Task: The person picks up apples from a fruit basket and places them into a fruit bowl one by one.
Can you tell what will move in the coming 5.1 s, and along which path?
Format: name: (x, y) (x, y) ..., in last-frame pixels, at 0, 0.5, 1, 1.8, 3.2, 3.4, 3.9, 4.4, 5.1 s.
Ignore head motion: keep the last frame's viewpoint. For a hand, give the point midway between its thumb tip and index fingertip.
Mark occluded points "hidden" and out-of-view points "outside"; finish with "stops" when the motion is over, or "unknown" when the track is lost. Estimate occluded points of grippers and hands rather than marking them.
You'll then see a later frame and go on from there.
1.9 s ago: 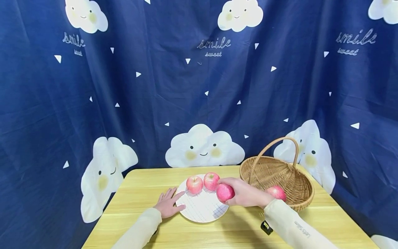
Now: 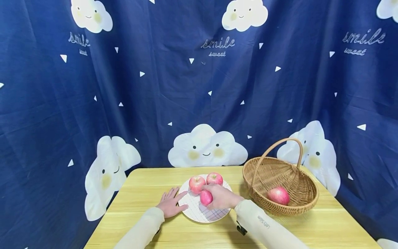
red apple: (207, 198) (204, 199) (203, 200) (201, 201) stops
right hand: (201, 200) (200, 201) (196, 199) (192, 201) (192, 200) (193, 200) (200, 199) (211, 201) (226, 202)

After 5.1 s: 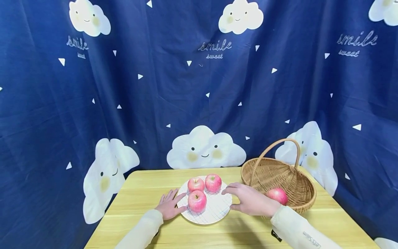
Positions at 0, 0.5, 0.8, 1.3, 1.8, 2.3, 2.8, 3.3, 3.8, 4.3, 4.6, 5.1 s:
right hand: (225, 202) (235, 200) (241, 200) (250, 195) (258, 190) (265, 189) (271, 194) (273, 195) (270, 190) (271, 196) stops

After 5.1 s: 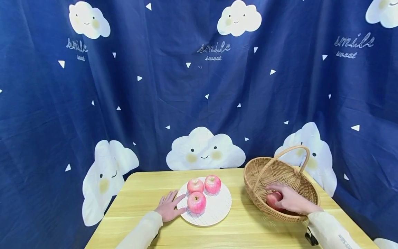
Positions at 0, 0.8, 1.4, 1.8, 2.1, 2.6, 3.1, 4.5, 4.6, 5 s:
red apple: (275, 201) (274, 198) (274, 195) (274, 194) (274, 193) (274, 193) (274, 194) (271, 185) stops
right hand: (269, 198) (269, 194) (269, 195) (270, 193) (270, 192) (270, 190) (271, 190) (267, 183) stops

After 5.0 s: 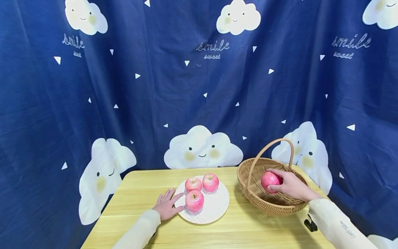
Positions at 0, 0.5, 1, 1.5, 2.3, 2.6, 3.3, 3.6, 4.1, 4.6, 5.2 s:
red apple: (271, 182) (273, 180) (274, 180) (273, 180) (265, 181) (261, 182) (239, 188) (232, 190) (228, 194) (225, 194) (221, 195)
right hand: (266, 180) (267, 179) (269, 178) (268, 180) (260, 181) (256, 182) (233, 188) (227, 191) (223, 194) (220, 195) (217, 196)

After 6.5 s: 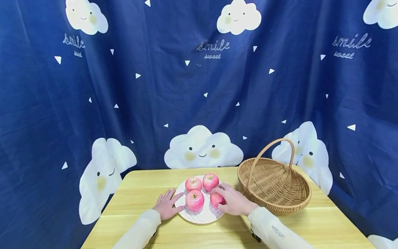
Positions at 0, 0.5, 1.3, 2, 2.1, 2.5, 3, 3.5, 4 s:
right hand: (213, 201) (212, 201) (213, 200) (211, 197) (211, 194) (210, 182) (213, 178) stops

